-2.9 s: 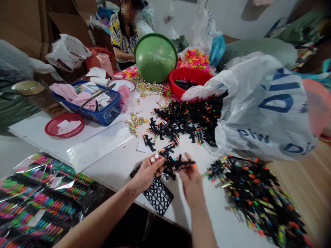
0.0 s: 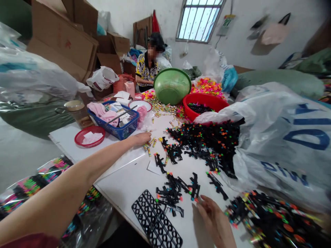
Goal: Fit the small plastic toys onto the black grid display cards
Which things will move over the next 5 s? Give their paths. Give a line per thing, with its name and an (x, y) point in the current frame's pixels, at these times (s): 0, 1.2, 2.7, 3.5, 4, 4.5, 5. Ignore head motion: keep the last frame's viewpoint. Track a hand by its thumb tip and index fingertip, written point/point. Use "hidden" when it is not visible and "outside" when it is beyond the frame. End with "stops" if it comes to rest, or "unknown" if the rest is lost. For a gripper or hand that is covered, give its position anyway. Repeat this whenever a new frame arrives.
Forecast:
bunch of black toy guns: (194, 187) (210, 198) hidden hidden hidden hidden hidden
bunch of black toy guns: hidden (198, 189) (194, 185) (227, 201) (203, 217) (204, 217) hidden
handful of small candy tubes: (149, 141) (177, 191) (174, 199) (171, 192) (172, 200) (173, 214) (161, 182)
left hand: (150, 143)/(148, 142) (185, 193)/(183, 194) (182, 204)/(180, 199) (180, 196)/(177, 195) (181, 203)/(178, 200) (178, 215)/(180, 214) (164, 181)/(164, 180)
right hand: (200, 204)/(201, 198) (206, 200)/(211, 201) (204, 187)/(197, 179) (208, 202)/(206, 198) (188, 210)/(186, 204) (184, 212)/(184, 208) (186, 169)/(188, 165)

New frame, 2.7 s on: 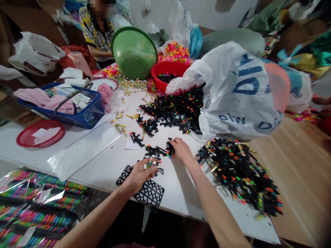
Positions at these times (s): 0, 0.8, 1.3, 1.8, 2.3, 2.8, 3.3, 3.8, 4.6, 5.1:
bunch of black toy guns: (170, 148) (192, 150) (175, 168) (175, 168) hidden hidden hidden hidden hidden hidden
bunch of black toy guns: hidden hidden hidden hidden (148, 127) (158, 151) (171, 161) (170, 159) hidden hidden
bunch of black toy guns: hidden hidden hidden hidden hidden hidden hidden hidden (149, 133) (169, 149)
handful of small candy tubes: (152, 163) (146, 159) (148, 165) (151, 175) (137, 154) (143, 149) (149, 156) (152, 164) (135, 143) (145, 154)
left hand: (157, 165)/(157, 162) (153, 159)/(152, 159) (156, 164)/(154, 163) (155, 174)/(157, 173) (138, 153)/(140, 152) (144, 149)/(146, 148) (150, 157)/(152, 155) (153, 164)/(157, 158) (137, 143)/(140, 139) (151, 152)/(154, 147)
right hand: (177, 147)/(172, 143) (177, 156)/(176, 154) (162, 167)/(162, 164) (159, 170)/(161, 167) (159, 137)/(162, 133) (153, 149)/(154, 147) (156, 159)/(157, 156) (167, 157)/(167, 159) (149, 138)/(150, 133) (157, 152)/(161, 147)

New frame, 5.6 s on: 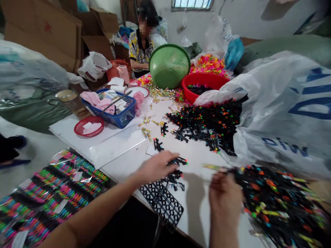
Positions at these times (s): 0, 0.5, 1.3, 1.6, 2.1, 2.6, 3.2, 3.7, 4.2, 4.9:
bunch of black toy guns: hidden hidden hidden hidden hidden hidden (178, 161) (178, 163) (190, 171) (199, 177)
handful of yellow candy tubes: hidden (144, 125) (141, 120) (126, 128) (155, 149) (169, 178) (156, 157) (160, 158) (167, 160) (167, 167)
left hand: (171, 161)/(172, 152) (145, 136)/(147, 136) (139, 120)/(141, 120) (130, 123)/(132, 124) (165, 139)/(164, 143) (176, 167)/(176, 164) (163, 163)/(162, 157) (167, 154)/(165, 156) (177, 163)/(175, 163) (177, 172)/(178, 166)
right hand: (223, 173)/(223, 173) (154, 137)/(155, 132) (143, 125)/(144, 125) (139, 123)/(138, 123) (155, 147)/(157, 136) (163, 186)/(169, 159) (185, 163)/(182, 155) (187, 166)/(181, 162) (181, 168)/(179, 164) (183, 172)/(183, 171)

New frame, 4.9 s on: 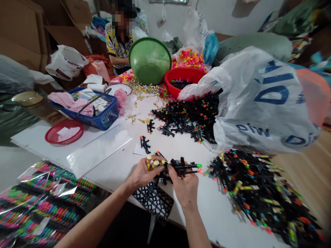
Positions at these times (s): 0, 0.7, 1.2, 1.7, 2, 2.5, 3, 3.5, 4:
bunch of black toy guns: (184, 167) (210, 164) hidden hidden hidden hidden hidden hidden hidden
bunch of black toy guns: hidden hidden (167, 132) (178, 160) (180, 163) (184, 168) hidden hidden hidden
bunch of black toy guns: hidden hidden hidden hidden hidden (149, 126) (149, 126) (153, 134) (174, 138)
handful of yellow candy tubes: (154, 163) (154, 164) (147, 151) (150, 153) (151, 156) (168, 173) (138, 119) (125, 119) (142, 142)
left hand: (164, 166)/(164, 160) (163, 166)/(163, 162) (155, 152)/(153, 151) (158, 155)/(159, 153) (160, 159)/(159, 160) (163, 176)/(168, 172) (141, 123)/(144, 121) (128, 120)/(130, 121) (149, 140)/(149, 142)
right hand: (169, 165)/(170, 164) (203, 165)/(201, 163) (171, 137)/(170, 130) (164, 157)/(165, 156) (166, 160)/(167, 159) (169, 165)/(169, 167) (186, 140)/(184, 137) (161, 134)/(155, 134) (171, 143)/(173, 140)

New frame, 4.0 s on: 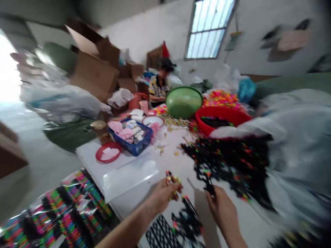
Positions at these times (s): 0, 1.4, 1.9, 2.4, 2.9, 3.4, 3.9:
pile of toy guns with candy tubes: (300, 241) (300, 241) hidden outside outside outside outside
bunch of black toy guns: (209, 186) outside hidden hidden hidden hidden hidden
handful of yellow candy tubes: (173, 183) hidden hidden outside hidden hidden hidden
right hand: (205, 192)/(206, 188) outside unknown

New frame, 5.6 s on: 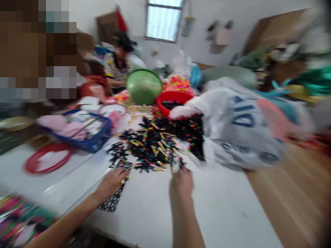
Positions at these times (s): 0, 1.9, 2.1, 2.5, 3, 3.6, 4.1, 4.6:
black plastic grid card: (114, 189) hidden (119, 172) stops
handful of yellow candy tubes: (124, 179) hidden hidden (164, 192) (134, 173) (123, 184) (103, 193) (137, 181)
right hand: (177, 171)/(177, 166) (221, 247)/(216, 226) (219, 247)/(213, 224) (175, 212)/(178, 191) (156, 191)/(154, 183) (151, 163)/(151, 157) (145, 170)/(142, 164) (187, 147)/(186, 141)

